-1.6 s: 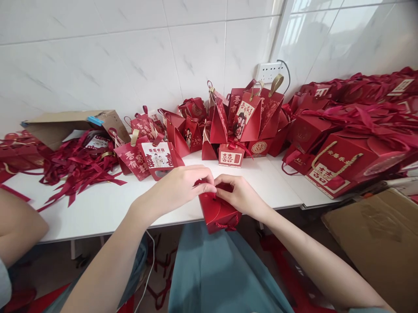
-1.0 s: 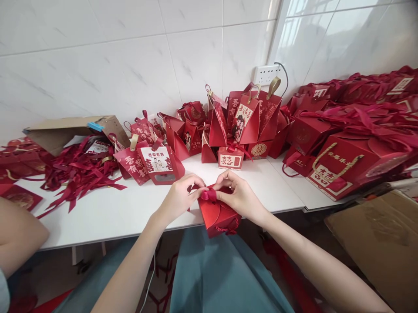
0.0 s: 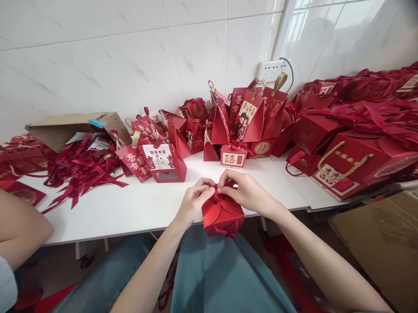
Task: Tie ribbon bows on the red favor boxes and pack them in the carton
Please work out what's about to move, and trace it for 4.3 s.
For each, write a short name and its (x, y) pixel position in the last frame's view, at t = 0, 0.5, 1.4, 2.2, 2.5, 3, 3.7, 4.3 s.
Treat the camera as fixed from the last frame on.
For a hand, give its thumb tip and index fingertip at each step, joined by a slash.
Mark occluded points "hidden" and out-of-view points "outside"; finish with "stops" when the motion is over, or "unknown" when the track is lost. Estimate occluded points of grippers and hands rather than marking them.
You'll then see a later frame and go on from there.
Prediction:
red petal-top favor box with ribbon bow: (223, 212) (222, 214) (221, 212) (218, 207) stops
left hand: (214, 188)/(214, 201) (214, 188)/(218, 200) (208, 187)/(212, 204) (196, 199)/(201, 205) (196, 199)/(199, 208) (196, 196)/(198, 206) (199, 195)/(197, 209) (196, 196)/(196, 208)
right hand: (221, 188)/(221, 190) (220, 195)/(220, 200) (218, 194)/(221, 198) (230, 200)/(235, 202) (230, 188)/(235, 191) (228, 200)/(235, 206) (224, 196)/(237, 208) (233, 189)/(244, 201)

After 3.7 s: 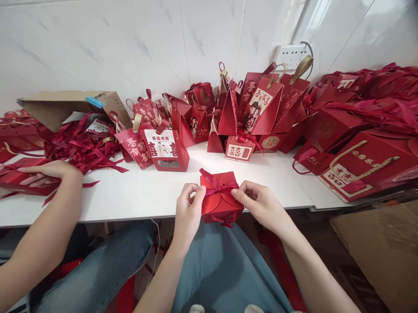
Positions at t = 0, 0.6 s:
right hand: (229, 189)/(242, 202) (240, 182)/(249, 195)

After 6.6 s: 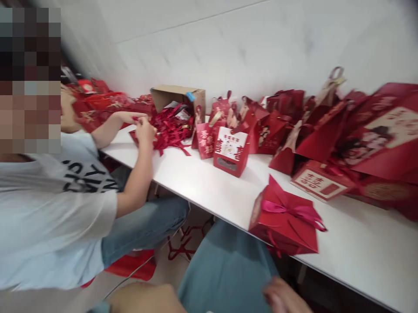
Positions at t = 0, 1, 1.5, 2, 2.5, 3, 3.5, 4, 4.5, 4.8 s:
red petal-top favor box with ribbon bow: (285, 219) (285, 219) (291, 213) (293, 214) (300, 219) (297, 218) (290, 216) (291, 217) (297, 230) (309, 220)
right hand: (256, 284)/(252, 296) (362, 259)/(331, 266) (324, 200)/(322, 200) (312, 190)/(316, 186) (333, 189)/(331, 195) (326, 215)/(329, 242) (336, 228)/(333, 230) (310, 245)/(309, 211) (304, 258)/(330, 218) (377, 263)/outside

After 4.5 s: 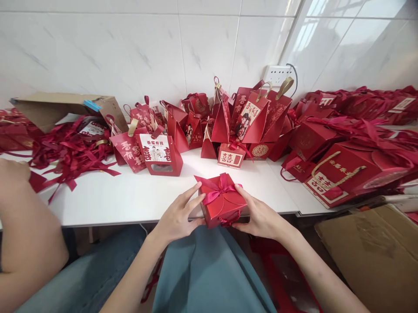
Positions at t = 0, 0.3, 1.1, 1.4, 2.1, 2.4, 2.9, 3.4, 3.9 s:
red petal-top favor box with ribbon bow: (222, 201) (220, 190) (220, 189) (219, 189) (216, 188) (218, 188) (220, 184) stops
left hand: (203, 214)/(205, 193) (214, 235)/(218, 221) (208, 200)/(205, 218) (204, 207)/(205, 222) (201, 178)/(202, 181) (202, 184)/(204, 184) (206, 181)/(202, 185) (211, 182)/(210, 186) (211, 171)/(210, 178)
right hand: (236, 218)/(236, 181) (259, 196)/(272, 175) (241, 198)/(244, 189) (239, 192)/(245, 195) (207, 196)/(206, 172) (211, 200)/(211, 172) (211, 201)/(212, 172) (212, 204)/(214, 175) (212, 204)/(213, 175)

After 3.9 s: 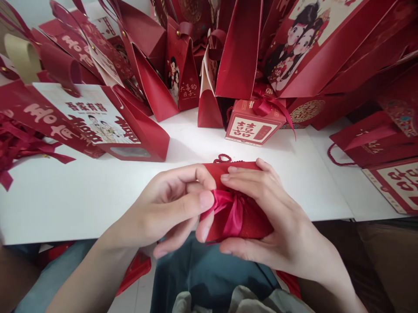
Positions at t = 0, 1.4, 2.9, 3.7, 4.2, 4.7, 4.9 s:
red petal-top favor box with ribbon bow: (236, 203) (233, 208) (231, 214) outside (382, 237) outside outside
left hand: (216, 190)/(214, 199) (209, 181)/(207, 170) (198, 211)/(192, 215) unknown
right hand: (220, 252)/(221, 185) (216, 245)/(218, 188) (239, 240)/(272, 162) unknown

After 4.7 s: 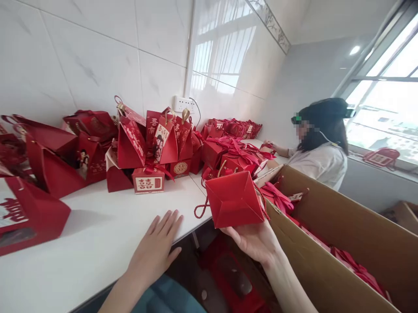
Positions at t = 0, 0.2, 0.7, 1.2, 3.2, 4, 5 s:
red petal-top favor box with ribbon bow: (235, 201) (248, 202) (222, 226) (243, 222) hidden hidden hidden
red gift box with white illustrated flap and window: (23, 214) (23, 214) (23, 214) (23, 214) (23, 214) (100, 226) (133, 243)
left hand: (174, 242)/(184, 218) (176, 240)/(184, 218) (209, 234)/(204, 192) (195, 235)/(196, 213) (61, 221)/(64, 202) (89, 224)/(85, 207) (131, 209)/(144, 202)
right hand: (252, 197)/(231, 202) (264, 199)/(241, 204) (241, 215)/(215, 223) (247, 245)/(251, 204) (183, 227)/(190, 230) (119, 225)/(132, 194) (148, 209)/(146, 202)

